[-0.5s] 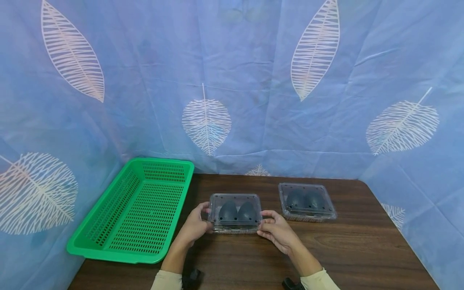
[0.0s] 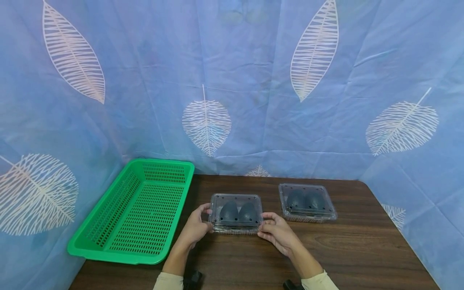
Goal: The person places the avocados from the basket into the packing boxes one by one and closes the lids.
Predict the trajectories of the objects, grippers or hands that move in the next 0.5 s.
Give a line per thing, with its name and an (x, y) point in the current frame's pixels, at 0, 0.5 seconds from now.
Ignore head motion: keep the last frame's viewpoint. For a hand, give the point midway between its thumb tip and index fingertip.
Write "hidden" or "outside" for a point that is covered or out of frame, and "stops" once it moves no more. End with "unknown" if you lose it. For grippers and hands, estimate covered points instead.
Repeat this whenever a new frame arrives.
left hand: (218, 218) (221, 209)

